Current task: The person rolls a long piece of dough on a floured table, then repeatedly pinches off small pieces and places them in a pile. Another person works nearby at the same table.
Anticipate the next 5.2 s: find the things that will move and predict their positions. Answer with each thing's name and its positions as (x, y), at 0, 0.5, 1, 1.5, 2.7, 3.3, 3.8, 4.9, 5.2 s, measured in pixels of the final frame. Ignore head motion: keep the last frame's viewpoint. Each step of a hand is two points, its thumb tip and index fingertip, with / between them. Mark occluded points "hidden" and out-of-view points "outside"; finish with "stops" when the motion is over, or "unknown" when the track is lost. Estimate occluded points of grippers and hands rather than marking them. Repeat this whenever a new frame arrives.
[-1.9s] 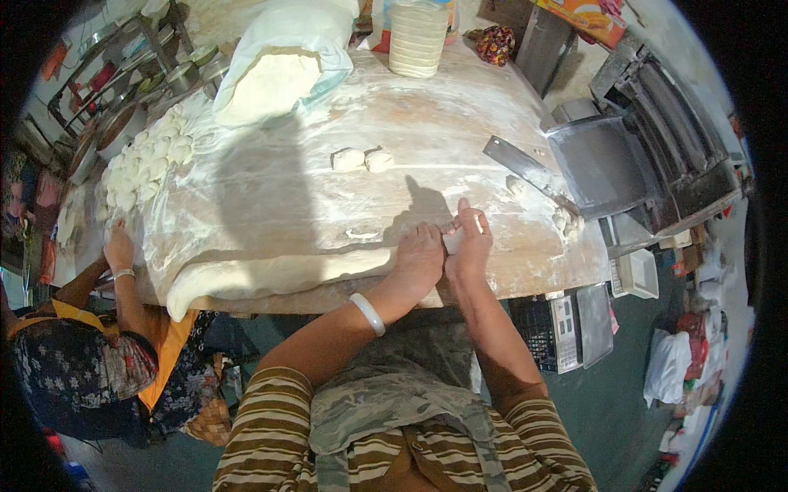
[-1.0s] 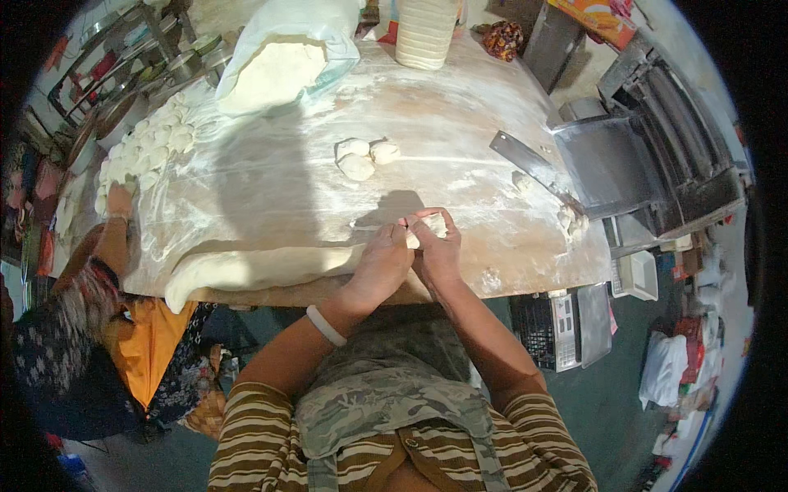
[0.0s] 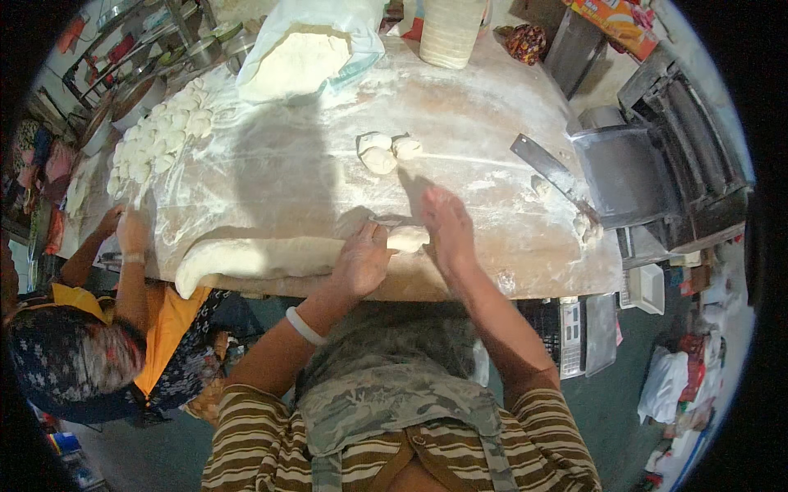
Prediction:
long dough log: (295, 256) (281, 256) (273, 256) (268, 255) (365, 224) (379, 236) (346, 219) (352, 232) (350, 231)
small dough piece: (370, 203) (305, 179) stops
small dough piece: hidden (426, 223) (384, 200) (314, 133) stops
left hand: (392, 253)/(383, 232) (405, 245)/(396, 220) (420, 246)/(417, 219) (344, 258)/(326, 229) (359, 244)/(348, 205) (364, 274)/(356, 223) (238, 242)/(244, 212) (254, 250)/(258, 223) (378, 243)/(368, 200)
right hand: (433, 195)/(426, 188) (410, 207)/(413, 209) (379, 167)/(370, 165) (377, 250)/(366, 221) (494, 217)/(487, 192) (411, 244)/(403, 210) (438, 222)/(432, 197) (463, 238)/(459, 212) (432, 217)/(431, 183)

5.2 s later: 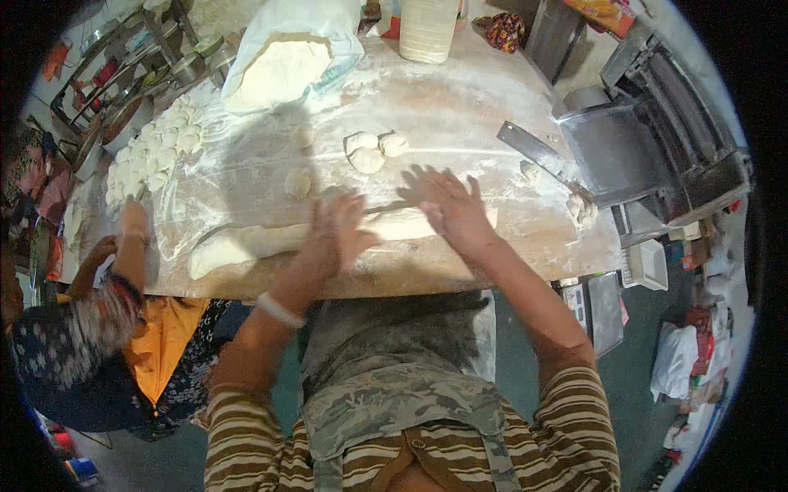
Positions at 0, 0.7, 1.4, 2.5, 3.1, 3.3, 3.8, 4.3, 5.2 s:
long dough log: (345, 231) (341, 227) (326, 246) (302, 245) (322, 252) (319, 251) (308, 252) (297, 252) (289, 253)
small dough piece: hidden hidden hidden hidden hidden hidden (452, 214) (418, 231) (326, 193)
left hand: (374, 241)/(361, 200) (393, 240)/(376, 195) (291, 264)/(282, 241) (390, 246)/(377, 206) (419, 250)/(408, 218) (438, 241)/(426, 217) (433, 235)/(422, 217) (437, 235)/(428, 216) (401, 239)/(392, 216)
right hand: (425, 211)/(421, 178) (439, 226)/(440, 191) (423, 251)/(421, 216) (427, 244)/(422, 202) (461, 230)/(461, 204) (476, 208)/(473, 197) (435, 204)/(441, 201) (425, 177)/(416, 178) (403, 199)/(410, 196)

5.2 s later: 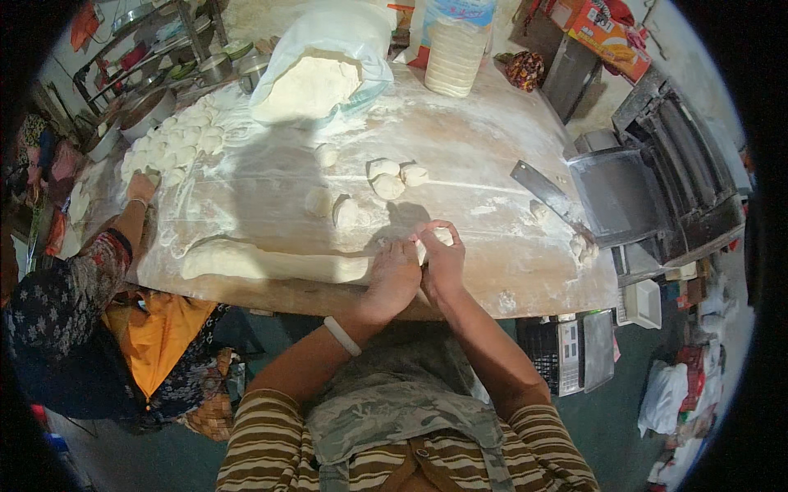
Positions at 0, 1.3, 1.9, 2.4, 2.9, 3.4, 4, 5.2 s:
long dough log: (302, 267) (288, 267) (284, 264) (283, 266) (277, 264) (258, 260) (382, 250) (355, 275)
small dough piece: (436, 240) (344, 164) stops
small dough piece: hidden (415, 240) (342, 177) (276, 149) stops
small dough piece: hidden hidden hidden (386, 244) (373, 256) (245, 170) stops
left hand: (412, 265)/(406, 242) (400, 265)/(388, 245) (380, 273)/(375, 243) (381, 270)/(372, 240) (388, 260)/(380, 245) (324, 282)/(311, 255) (385, 270)/(361, 227) (347, 304)/(332, 265)
right hand: (421, 227)/(427, 225) (400, 229)/(405, 227) (391, 170)/(377, 177) (374, 244)/(377, 236) (382, 214)/(383, 213) (335, 273)/(324, 246) (411, 262)/(405, 229) (377, 290)/(365, 256)

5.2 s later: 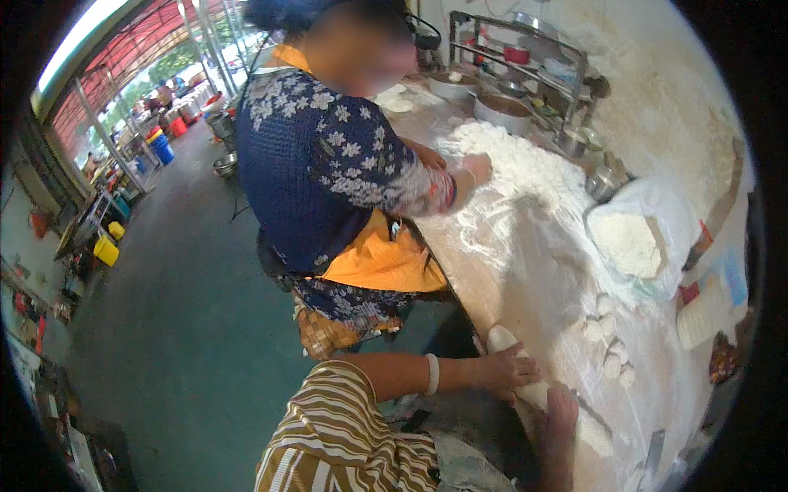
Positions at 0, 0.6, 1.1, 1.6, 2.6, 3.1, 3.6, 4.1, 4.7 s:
long dough log: (539, 394) (569, 376) (550, 391) (557, 393) (561, 395) (551, 410) (547, 388) stops
left hand: (514, 403)/(539, 373) (560, 383)/(567, 358) (528, 402)/(551, 379) (524, 366)/(538, 342) (536, 378)/(557, 347) (526, 409)/(555, 393) (516, 374)/(541, 347) (542, 439)/(572, 428) (576, 462)/(588, 447)
right hand: (535, 416)/(556, 390) (602, 403)/(605, 387) (553, 412)/(566, 391) (585, 412)/(593, 396) (579, 422)/(604, 400) (563, 444)/(585, 424) (580, 450)/(604, 428) (572, 470)/(594, 451) (601, 457)/(604, 453)

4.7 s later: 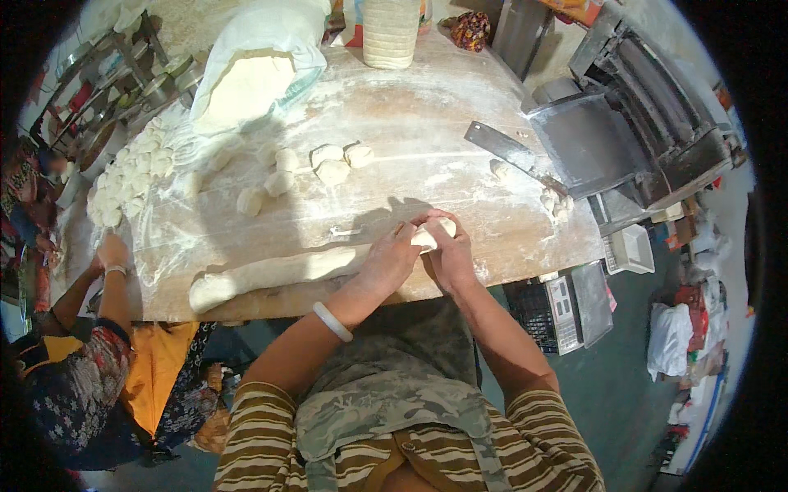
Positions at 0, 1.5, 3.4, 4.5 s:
long dough log: (314, 264) (289, 269) (266, 273) (265, 276)
small dough piece: (435, 230) (296, 185) stops
small dough piece: hidden hidden (329, 242) (327, 197)
left hand: (424, 250)/(414, 228) (384, 251)/(374, 230) (359, 246)/(356, 224) (343, 253)/(337, 244)
right hand: (433, 221)/(433, 214) (383, 220)/(391, 214) (330, 185)/(319, 195) (345, 202)/(345, 203)

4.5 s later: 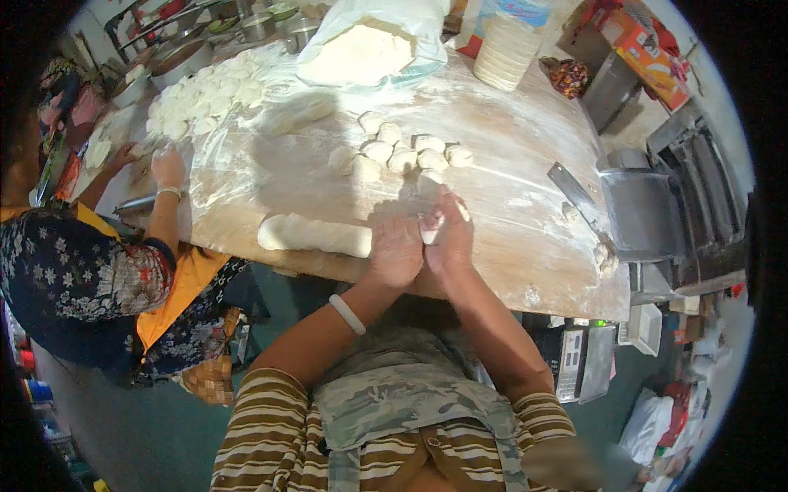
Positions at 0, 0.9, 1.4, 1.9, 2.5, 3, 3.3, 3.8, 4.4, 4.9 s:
long dough log: (332, 236) (404, 225) (404, 244) (406, 203) (409, 218) (405, 230) (409, 220) (413, 217) (394, 236) (369, 244)
left hand: (417, 240)/(414, 229) (390, 245)/(382, 213) (385, 272)/(382, 231) (402, 219)/(391, 197) (395, 239)/(387, 198) (376, 266)/(367, 222) (430, 234)/(423, 198) (411, 234)/(400, 195) (364, 243)/(364, 233) (431, 260)/(427, 230)
right hand: (446, 193)/(444, 193) (456, 232)/(443, 211) (429, 250)/(420, 226) (432, 199)/(424, 184) (439, 225)/(434, 202) (463, 241)/(451, 218) (445, 215)/(437, 188) (448, 226)/(448, 194) (452, 253)/(443, 226) (473, 231)/(469, 213)

